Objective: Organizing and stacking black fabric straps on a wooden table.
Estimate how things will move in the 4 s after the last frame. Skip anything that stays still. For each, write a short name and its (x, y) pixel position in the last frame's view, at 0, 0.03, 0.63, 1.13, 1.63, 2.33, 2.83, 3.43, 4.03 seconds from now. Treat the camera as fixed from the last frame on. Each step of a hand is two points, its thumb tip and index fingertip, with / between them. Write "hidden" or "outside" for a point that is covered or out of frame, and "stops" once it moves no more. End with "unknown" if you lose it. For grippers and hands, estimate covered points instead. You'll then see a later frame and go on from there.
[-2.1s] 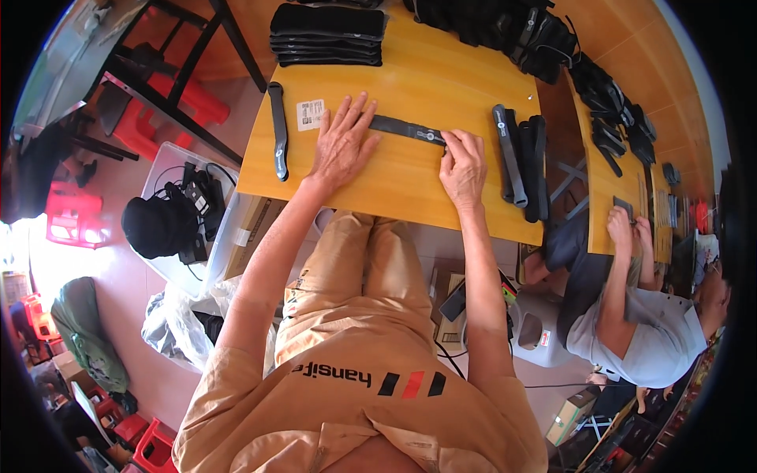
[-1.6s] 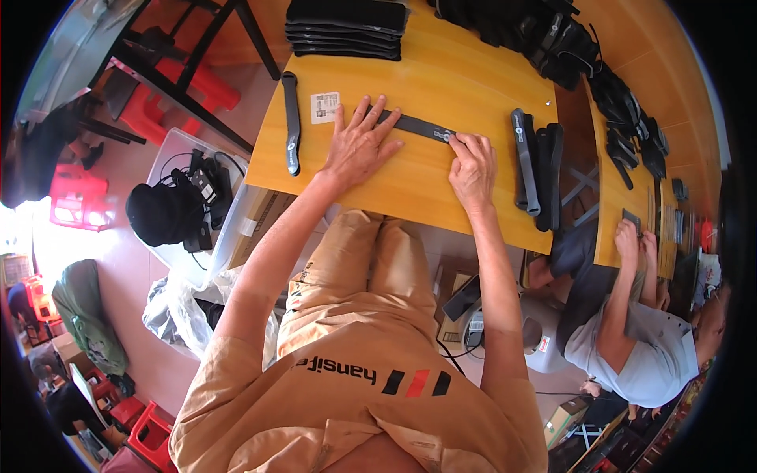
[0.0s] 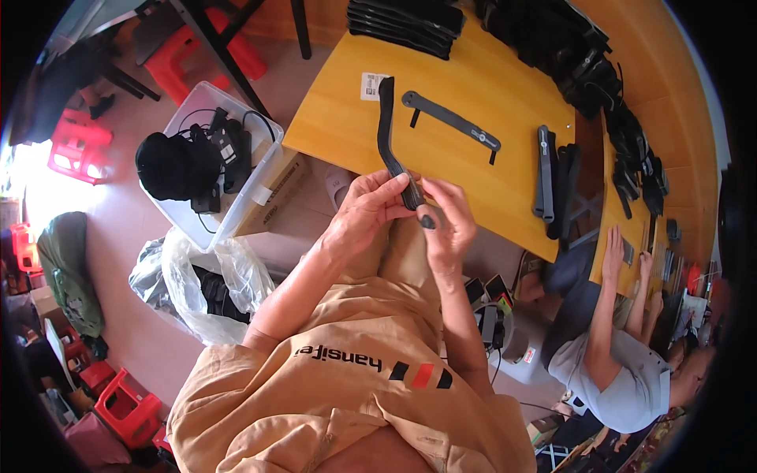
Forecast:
bundle of black fabric straps: (386, 144) (389, 144) (405, 149) (398, 149) (397, 145) (391, 140) (404, 144) (421, 174) (423, 205)
left hand: (399, 172)/(415, 176) (403, 175)/(418, 178) (427, 195)/(431, 190) (430, 201)/(431, 193) (434, 212)/(430, 188) (433, 211)/(429, 185) (434, 213)/(421, 204) (423, 221)/(411, 240) (424, 232)/(406, 256)
right hand: (414, 204)/(419, 180) (424, 207)/(428, 186) (445, 225)/(446, 214) (443, 225)/(445, 214) (441, 222)/(444, 211) (443, 218)/(446, 211) (438, 218)/(442, 214) (438, 222)/(435, 222) (447, 229)/(448, 248)

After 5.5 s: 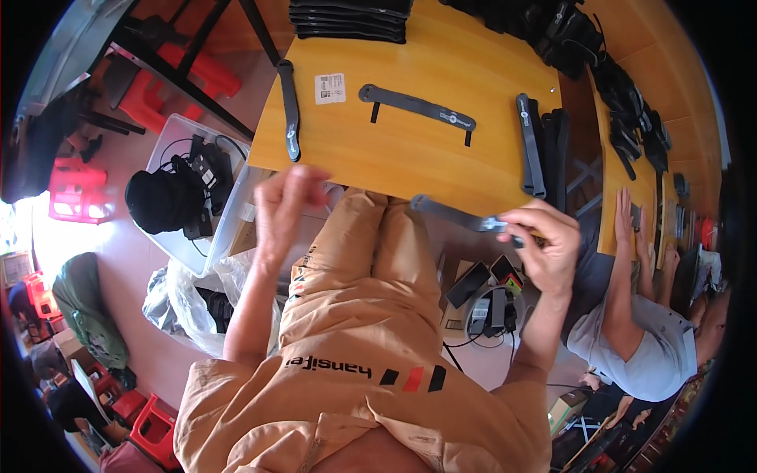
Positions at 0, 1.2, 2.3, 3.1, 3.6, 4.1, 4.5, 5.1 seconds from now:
black fabric strap with logo: (464, 219) (417, 116) stops
left hand: (314, 169)/(333, 175) (371, 103)/(363, 101) (367, 101)/(358, 101) (369, 100)/(357, 100) (370, 99)/(358, 99) (369, 100)/(359, 99) (368, 100)/(358, 99) (362, 101)/(353, 95)
right hand: (508, 226)/(504, 215) (471, 133)/(475, 128) stops

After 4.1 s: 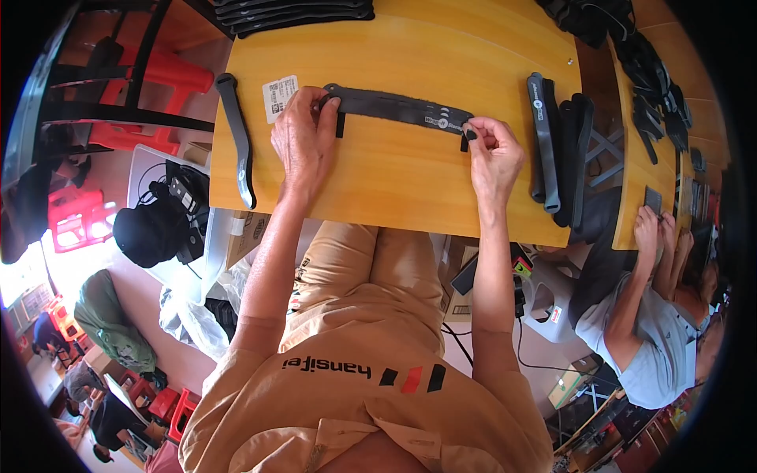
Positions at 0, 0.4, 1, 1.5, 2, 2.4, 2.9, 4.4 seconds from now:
bundle of black fabric straps: (240, 140) (240, 140) (240, 140) (240, 140) (240, 140) (240, 140) (240, 140) (268, 201)
left hand: (334, 101)/(323, 99) (334, 100)/(322, 99) (328, 100)/(316, 95) (352, 114)/(341, 83) (373, 136)/(363, 90) (356, 162)/(338, 119) (229, 220)/(260, 218) (320, 245)/(321, 214)
right hand: (470, 128)/(472, 123) (469, 126)/(472, 122) (472, 125)/(476, 123) (479, 127)/(482, 116) (429, 138)/(439, 109) (463, 148)/(467, 133) (279, 193)/(263, 150) (349, 261)/(341, 258)

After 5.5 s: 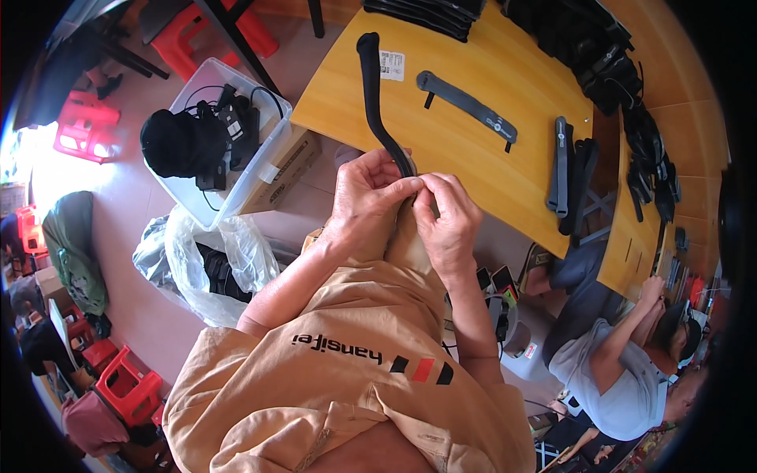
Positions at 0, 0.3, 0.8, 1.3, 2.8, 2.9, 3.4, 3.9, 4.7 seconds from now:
bundle of black fabric straps: (373, 114) (371, 114) (377, 117) (381, 113) (300, 226) (303, 239) (246, 155) (355, 79) (355, 79)
black fabric strap with logo: hidden hidden hidden hidden (472, 232) (476, 243) (548, 250) (454, 223) (431, 158)
left hand: (418, 179)/(413, 154) (414, 183)/(411, 155) (406, 179)/(408, 161) (414, 188)/(414, 162) (211, 225)/(197, 249) (212, 242)/(209, 257) (179, 178)/(181, 208) (313, 119)/(328, 155) (454, 237)/(472, 208)
right hand: (426, 187)/(426, 177) (424, 183)/(426, 176) (412, 190)/(419, 177) (424, 186)/(427, 183) (547, 227)/(543, 224) (550, 237)/(547, 235) (575, 251)/(573, 249) (492, 225)/(491, 225) (465, 198)/(463, 186)

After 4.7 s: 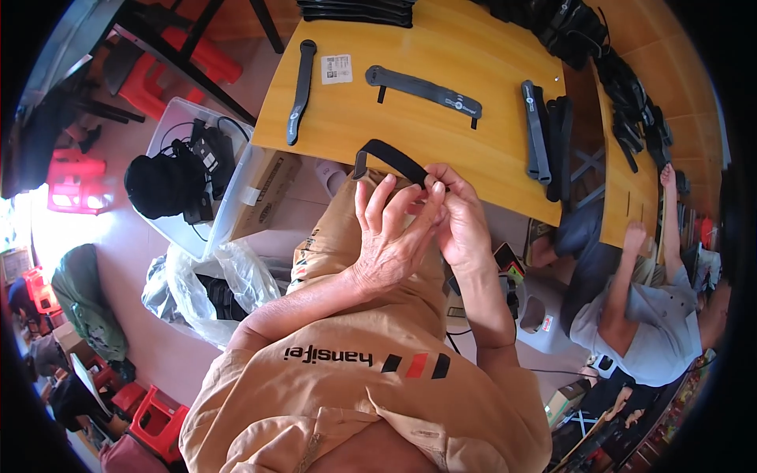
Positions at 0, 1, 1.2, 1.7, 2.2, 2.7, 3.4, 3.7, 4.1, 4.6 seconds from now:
black fabric strap with logo: (388, 153) (408, 138) (383, 144) (374, 159) (374, 167) (422, 114) (424, 102) stops
left hand: (430, 226)/(439, 194) (416, 240)/(436, 192) (418, 230)/(439, 178) (411, 222)/(415, 204) (370, 156)/(378, 151) (374, 98)/(375, 98) (368, 85)/(363, 83) stops
right hand: (431, 185)/(427, 173) (440, 171)/(438, 162) (432, 174)/(431, 169) (434, 186)/(432, 179) (448, 189)/(454, 179) (484, 145)/(486, 141) (478, 126)/(481, 122) stops

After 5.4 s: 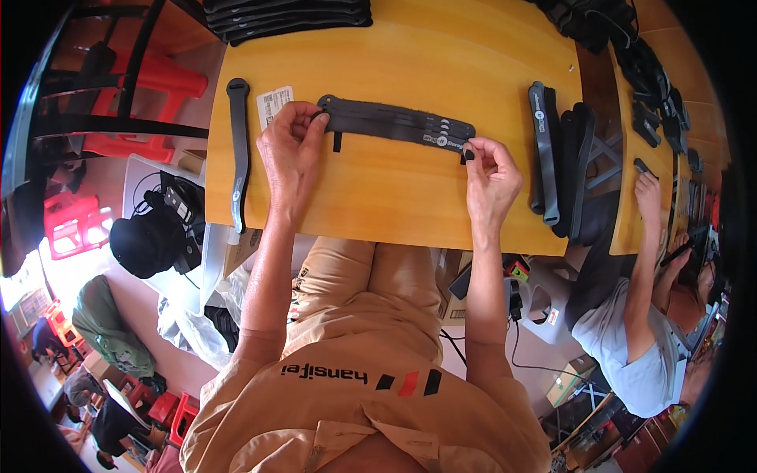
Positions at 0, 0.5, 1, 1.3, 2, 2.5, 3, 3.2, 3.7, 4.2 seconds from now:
bundle of black fabric straps: (241, 154) (241, 154) (241, 154) (241, 154) (241, 154) (241, 154) (241, 154) (241, 154) (237, 140) (283, 190)
left hand: (322, 116)/(315, 113) (323, 115)/(317, 113) (325, 112)/(318, 109) (325, 109)/(316, 105) (318, 118)/(311, 102) (380, 155)/(378, 110) (382, 157)/(377, 110) (374, 163)/(366, 114) (246, 188)/(224, 182) (305, 227)/(306, 226)
right hand: (469, 149)/(473, 143) (469, 147)/(474, 141) (468, 143)/(473, 140) (467, 138)/(473, 137) (490, 138)/(493, 133) (456, 146)/(461, 130) (468, 168)/(478, 145) (489, 170)/(493, 158) (491, 170)/(493, 161) (384, 244)/(381, 232)

